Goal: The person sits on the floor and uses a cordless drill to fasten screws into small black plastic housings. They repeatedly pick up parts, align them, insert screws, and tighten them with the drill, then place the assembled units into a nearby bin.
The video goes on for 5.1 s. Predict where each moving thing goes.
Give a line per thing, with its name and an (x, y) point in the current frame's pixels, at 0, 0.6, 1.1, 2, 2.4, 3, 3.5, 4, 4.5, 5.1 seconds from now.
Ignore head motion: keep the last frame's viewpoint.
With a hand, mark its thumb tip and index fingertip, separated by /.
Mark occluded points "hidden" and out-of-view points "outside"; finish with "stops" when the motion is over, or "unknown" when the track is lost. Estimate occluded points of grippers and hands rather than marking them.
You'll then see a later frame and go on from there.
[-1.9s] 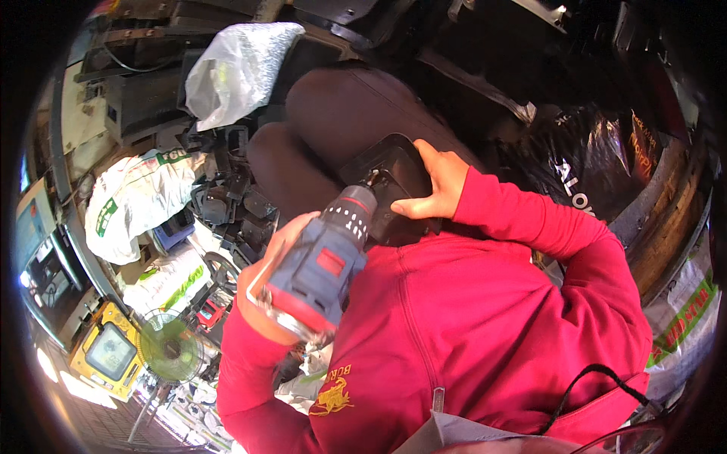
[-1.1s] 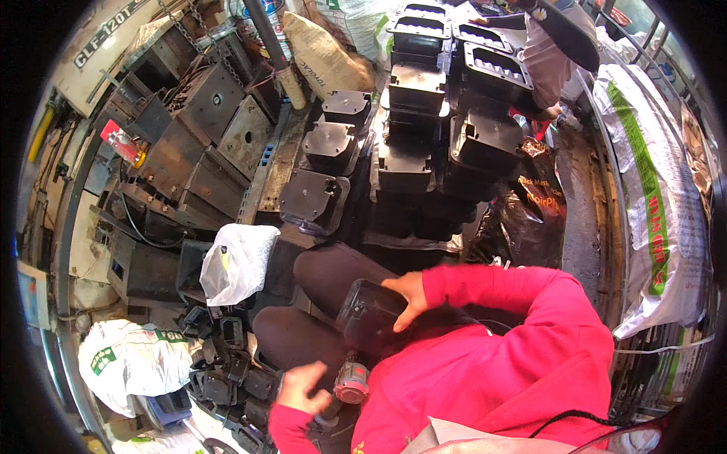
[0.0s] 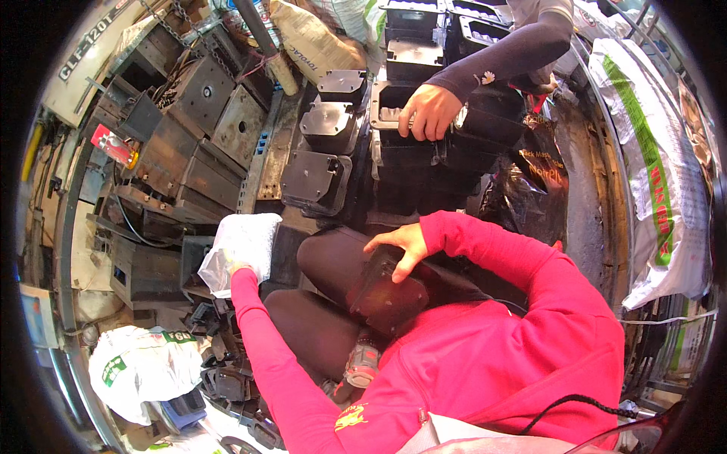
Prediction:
grey and red cordless drill: (361, 365) (361, 365) (361, 365) (361, 365) (361, 365) (324, 385) (344, 372) (344, 368) (353, 363) (353, 364)
left hand: (244, 264)/(243, 259) (242, 270)/(241, 267) (303, 288)/(305, 278) (361, 298)/(357, 292) (350, 303)/(338, 281) (351, 397)/(309, 373) (375, 385)/(326, 356) (374, 381)/(330, 353) (367, 375)/(342, 339) (349, 371)/(334, 348)
right hand: (397, 285)/(368, 251) (387, 288)/(348, 259) (393, 298)/(350, 274) (387, 305)/(358, 284) (388, 305)/(355, 292) (388, 302)/(357, 291) (387, 302)/(359, 289) (386, 303)/(357, 291) stops

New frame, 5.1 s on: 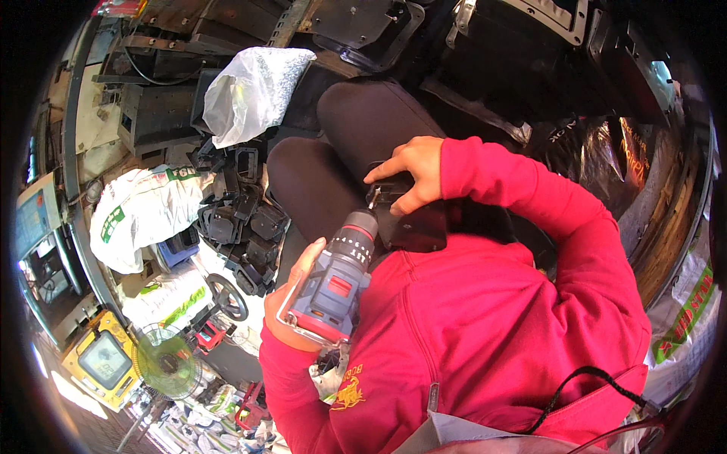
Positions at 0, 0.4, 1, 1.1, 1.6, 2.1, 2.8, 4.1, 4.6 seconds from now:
grey and red cordless drill: (336, 281) (336, 282) (341, 276) (335, 277) (339, 267) (328, 277) (363, 254) (359, 256) (354, 258)
black plastic housing: (410, 213) (410, 215) (413, 216) (414, 216) (414, 212) (502, 140) (405, 149) (378, 153) (383, 142)
left hand: (331, 281)/(324, 243) (362, 294)/(341, 245) (345, 281)/(331, 240) (355, 286)/(330, 240) (352, 281)/(333, 233) (343, 293)/(314, 248) (368, 263)/(351, 227) (367, 261)/(353, 222) (242, 172)/(231, 151)
right hand: (401, 212)/(374, 179) (404, 217)/(378, 182) (403, 212)/(377, 181) (406, 212)/(382, 176) (407, 210)/(387, 170) (503, 104)/(447, 108) (429, 151)/(372, 171) (396, 176)/(370, 184) (400, 166)/(376, 172)

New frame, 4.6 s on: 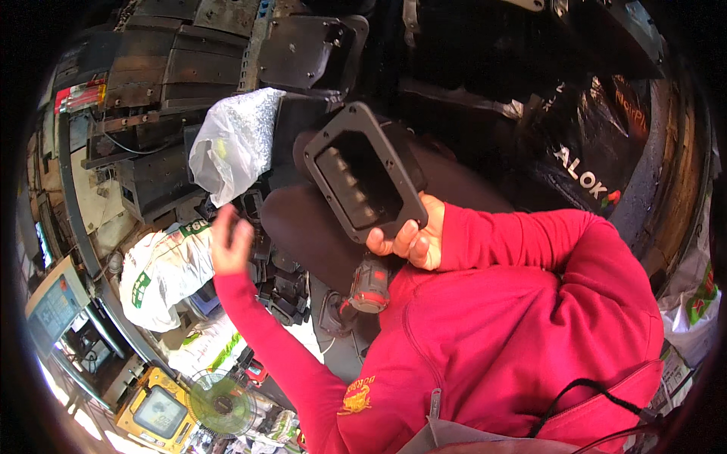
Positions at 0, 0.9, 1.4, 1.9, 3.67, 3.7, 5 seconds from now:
grey and red cordless drill: (368, 285) (368, 285) (368, 285) (368, 285) (368, 285) (368, 285) (331, 317)
black plastic housing: (365, 174) (366, 163) (369, 160) (363, 163) (398, 234) stops
small metal screw: hidden hidden hidden hidden (399, 214) (400, 214) (386, 207)
left hand: (245, 227)/(229, 209) (252, 149)/(243, 152) (253, 149)/(242, 153) (234, 156)/(228, 161) (380, 213)/(381, 202) (380, 213)/(381, 202) (355, 326)/(325, 302)
right hand: (389, 191)/(364, 208) (388, 181)/(363, 200) (393, 181)/(366, 199) (385, 182)/(359, 199) (410, 237)/(376, 167) (410, 237)/(376, 167) (404, 229)/(368, 189)

